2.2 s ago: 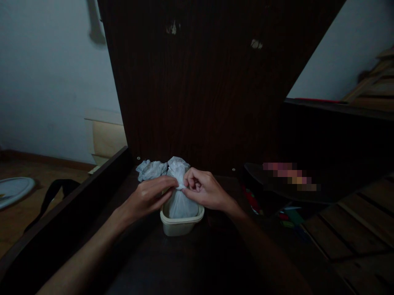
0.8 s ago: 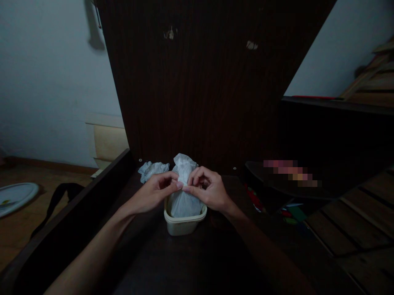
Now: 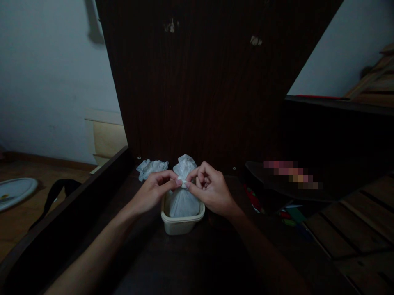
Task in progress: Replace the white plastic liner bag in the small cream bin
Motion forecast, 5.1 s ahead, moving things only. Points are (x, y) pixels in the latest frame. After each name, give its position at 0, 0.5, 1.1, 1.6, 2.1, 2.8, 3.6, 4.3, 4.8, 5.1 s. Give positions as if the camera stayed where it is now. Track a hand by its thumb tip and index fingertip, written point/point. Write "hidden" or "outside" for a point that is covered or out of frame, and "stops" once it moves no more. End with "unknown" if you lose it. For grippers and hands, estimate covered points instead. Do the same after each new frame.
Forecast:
left hand: (182, 182)/(180, 188) (181, 179)/(178, 186) (182, 181)/(181, 186) (181, 183)/(186, 173) (179, 182)/(185, 181) (178, 176)/(181, 179) (182, 173)/(182, 181) (182, 169)/(177, 162) (177, 169)/(173, 161) (177, 169)/(169, 161)
right hand: (186, 186)/(201, 183) (184, 183)/(198, 176) (185, 182)/(201, 180) (188, 179)/(202, 174) (188, 184)/(195, 183) (183, 184)/(182, 186) (186, 183)/(185, 187) (182, 182)/(182, 182) (186, 183)/(185, 186) (186, 185)/(188, 184)

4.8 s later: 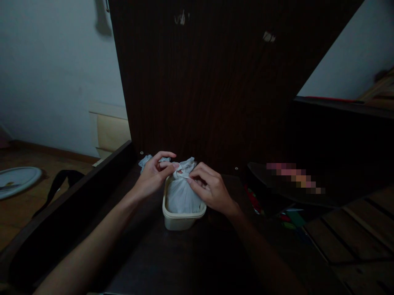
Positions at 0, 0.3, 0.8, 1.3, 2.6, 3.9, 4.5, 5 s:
white plastic liner bag: (183, 191) (183, 191) (183, 192) (182, 191) (185, 188) (178, 164) (177, 159) (180, 161)
left hand: (181, 165)/(176, 158) (180, 166)/(173, 157) (182, 167)/(172, 157) (183, 166)/(174, 158) (172, 163)/(164, 154) (180, 146)/(175, 133) (148, 117)/(150, 122) (167, 141)/(168, 123)
right hand: (189, 180)/(187, 183) (189, 182)/(191, 181) (190, 177)/(190, 181) (186, 182)/(185, 177) (203, 178)/(194, 180) (208, 142)/(203, 154) (219, 150)/(227, 156) (195, 149)/(192, 137)

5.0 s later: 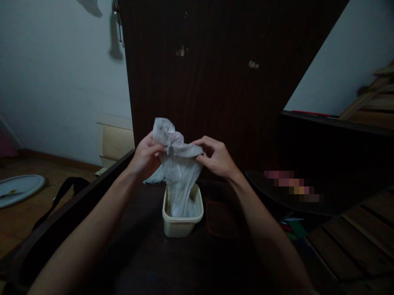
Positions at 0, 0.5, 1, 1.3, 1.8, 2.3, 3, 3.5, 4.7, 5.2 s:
white plastic liner bag: (179, 168) (175, 194) (179, 205) (184, 196) (186, 192) (185, 194) (184, 209) (180, 210) (182, 210) (182, 212)
left hand: (169, 150)/(169, 135) (143, 180)/(141, 170) (162, 191)/(150, 173) (152, 170)/(137, 165) (153, 181)/(144, 168) (161, 198)/(168, 197) (153, 239)/(163, 232) (172, 180)/(177, 184) (164, 180)/(164, 180) (166, 198)/(168, 188)
right hand: (193, 157)/(190, 147) (211, 244)/(210, 251) (194, 209)/(194, 196) (210, 180)/(210, 185) (212, 189)/(211, 188) (204, 216)/(203, 207) (209, 230)/(206, 230) (197, 183)/(194, 190) (206, 223)/(213, 232) (188, 238)/(188, 245)

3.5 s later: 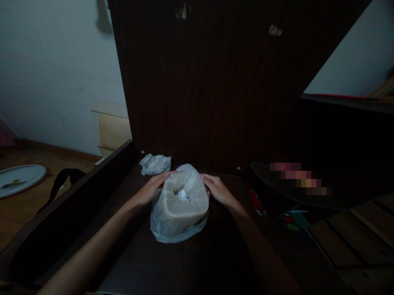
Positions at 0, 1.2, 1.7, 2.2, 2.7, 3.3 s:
left hand: (172, 173)/(178, 177) (164, 173)/(163, 173) (166, 193)/(168, 182) (197, 221)/(203, 213) (194, 228)/(202, 225) (207, 215)/(211, 216)
right hand: (200, 176)/(196, 183) (210, 219)/(216, 227) (190, 234)/(190, 241) (204, 177)/(201, 175) (201, 167)/(202, 171) (198, 172)/(197, 174)

